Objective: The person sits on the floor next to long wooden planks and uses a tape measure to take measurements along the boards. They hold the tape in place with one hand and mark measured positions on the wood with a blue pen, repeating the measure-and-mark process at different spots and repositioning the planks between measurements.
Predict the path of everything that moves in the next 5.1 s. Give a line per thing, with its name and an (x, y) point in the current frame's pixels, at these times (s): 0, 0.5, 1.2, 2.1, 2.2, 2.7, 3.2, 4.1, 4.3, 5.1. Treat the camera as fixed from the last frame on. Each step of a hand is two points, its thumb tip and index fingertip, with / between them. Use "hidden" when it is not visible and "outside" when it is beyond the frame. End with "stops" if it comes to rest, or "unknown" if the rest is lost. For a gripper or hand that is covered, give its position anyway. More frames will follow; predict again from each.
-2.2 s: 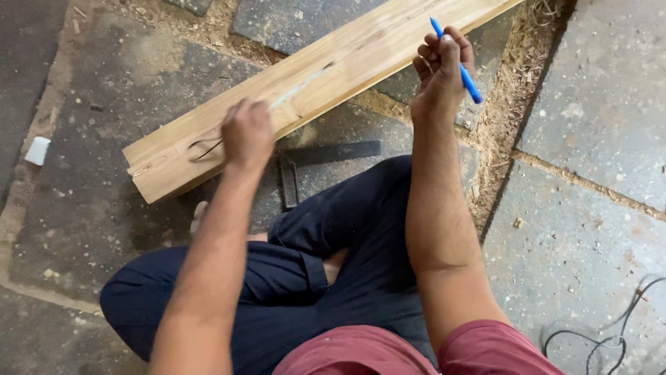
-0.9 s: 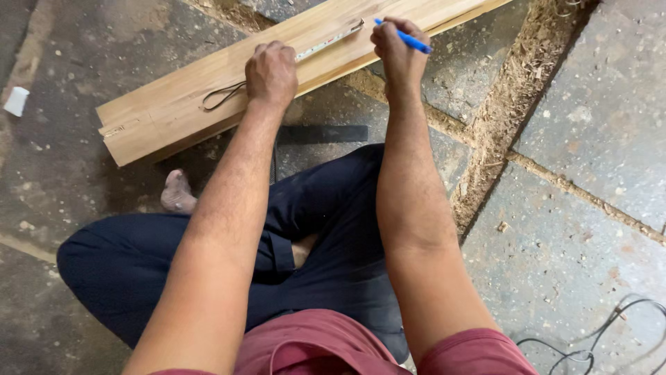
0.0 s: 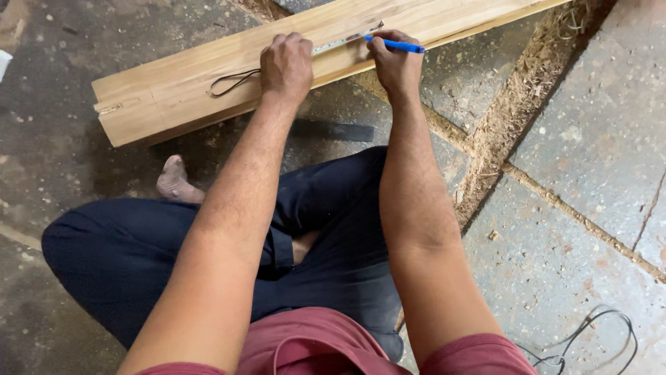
blue pen: (395, 44) (398, 44) (487, 50) (478, 57) (471, 53) (426, 44) (417, 42) (478, 61) (469, 59) (454, 47)
blue and white tape measure: (298, 57) (299, 57) (297, 59) (332, 49) (332, 49) (334, 46) (336, 47) (368, 33) (371, 31) (374, 32)
left hand: (305, 40)/(309, 44) (306, 38)/(309, 43) (308, 46)/(310, 48) (338, 35)/(339, 44) (336, 31)/(338, 43) (340, 33)/(342, 35) (341, 34)/(343, 36) (375, 21)/(375, 20) (377, 21)/(378, 16) (380, 19)/(380, 14)
right hand: (374, 39)/(372, 34) (375, 41)/(373, 34) (477, 21)/(477, 4) (466, 32)/(466, 23) (455, 32)/(455, 23) (411, 26)/(407, 22) (403, 29)/(402, 27) (479, 36)/(478, 27) (470, 34)/(463, 29) (454, 28)/(448, 24)

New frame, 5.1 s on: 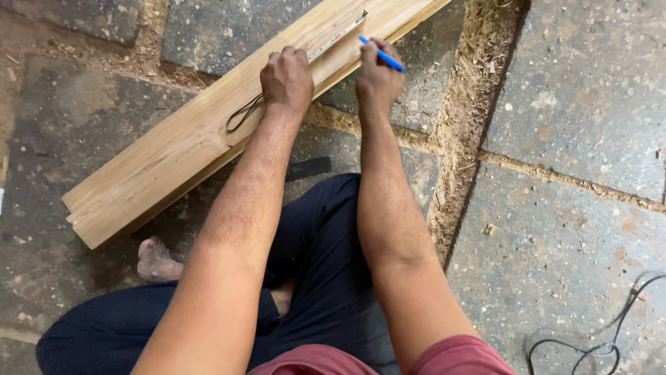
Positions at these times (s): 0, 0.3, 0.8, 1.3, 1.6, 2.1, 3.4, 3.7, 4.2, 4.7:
blue pen: (382, 55) (406, 57) (244, 103) (250, 106) (205, 132) (267, 115) (258, 124) (258, 123) (282, 95) (288, 78)
blue and white tape measure: (299, 68) (295, 67) (140, 234) (154, 224) (149, 227) (180, 211) (266, 193) (266, 191) (265, 187) (289, 175)
pair of long wooden planks: (325, 48) (325, 48) (305, 58) (280, 72) (254, 91) (227, 107) stops
left hand: (299, 55)/(299, 49) (298, 50)/(299, 50) (124, 208)/(126, 209) (138, 198)/(141, 199) (126, 199)/(128, 199) (153, 183)/(164, 179) (243, 167)/(235, 149) (242, 166)/(234, 148) (242, 163)/(234, 146) (269, 144)/(269, 135)
right hand: (373, 38)/(369, 35) (402, 34)/(401, 23) (249, 136)/(225, 89) (252, 145)/(230, 97) (209, 163)/(186, 124) (262, 115)/(250, 104) (231, 127)/(230, 119) (232, 125)/(231, 118) (245, 91)/(244, 91) (256, 84)/(263, 82)

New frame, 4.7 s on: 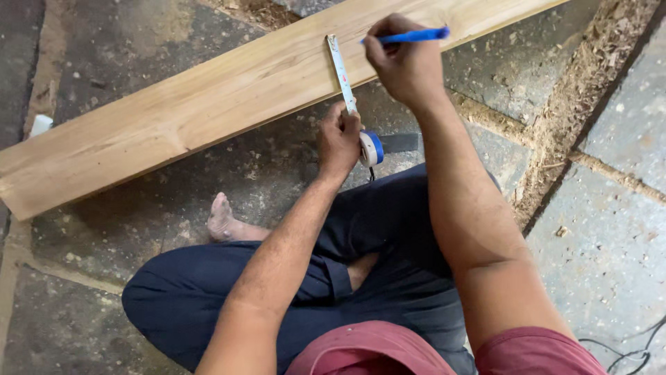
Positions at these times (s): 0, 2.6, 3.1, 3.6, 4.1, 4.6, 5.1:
blue pen: (408, 37) (357, 60) (301, 142) (310, 175) outside hidden hidden
blue and white tape measure: (369, 147) (197, 212) (265, 193) (272, 244) (283, 337) outside outside
left hand: (355, 110)/(354, 99) (161, 173)/(179, 174) (272, 163)/(280, 166) (299, 182)/(292, 172) (291, 288)/(285, 286) outside outside
right hand: (368, 39)/(374, 37) (349, 56)/(342, 21) (294, 142)/(286, 128) (300, 187)/(297, 175) (376, 358)/(373, 367) outside outside

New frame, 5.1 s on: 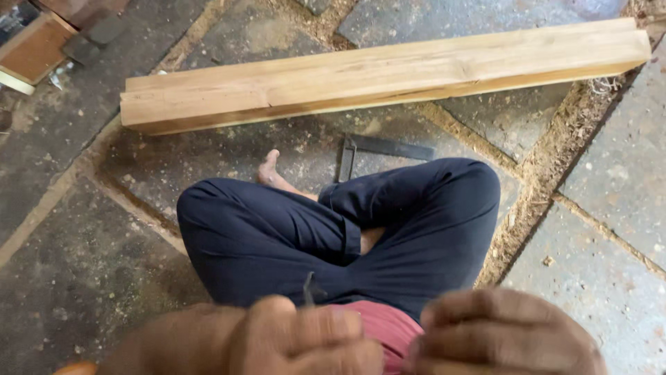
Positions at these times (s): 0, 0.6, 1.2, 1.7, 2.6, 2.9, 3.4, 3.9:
blue pen: hidden hidden (480, 278) (378, 190) (408, 155) (401, 158) (405, 151) (406, 168)
blue and white tape measure: (340, 312) (347, 313) (437, 331) (350, 170) (371, 164) hidden hidden hidden
left hand: (297, 373)/(314, 365) (329, 345)/(337, 352) (359, 272)/(363, 265) (343, 146)/(346, 140) (381, 138)/(358, 112) (390, 156)/(369, 107) (386, 155)/(375, 111) (382, 159)/(381, 124)
right hand: outside/(439, 354) outside/(447, 364) (406, 278)/(401, 257) (351, 183)/(353, 161) (387, 139)/(384, 128) (382, 148)/(373, 138) (382, 141)/(376, 133) (373, 160)/(372, 153)

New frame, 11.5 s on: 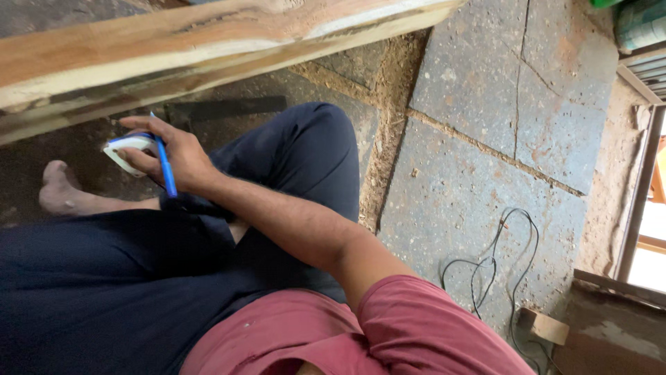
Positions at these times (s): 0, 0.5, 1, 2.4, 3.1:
blue pen: (163, 158) (164, 159) (167, 154) (204, 46) (184, 74)
blue and white tape measure: (129, 153) (130, 154) (133, 149) outside outside
right hand: (123, 153)/(122, 119) (120, 153)/(120, 117) (127, 147)/(131, 114) (156, 31)/(153, 26) (143, 46)/(139, 53)

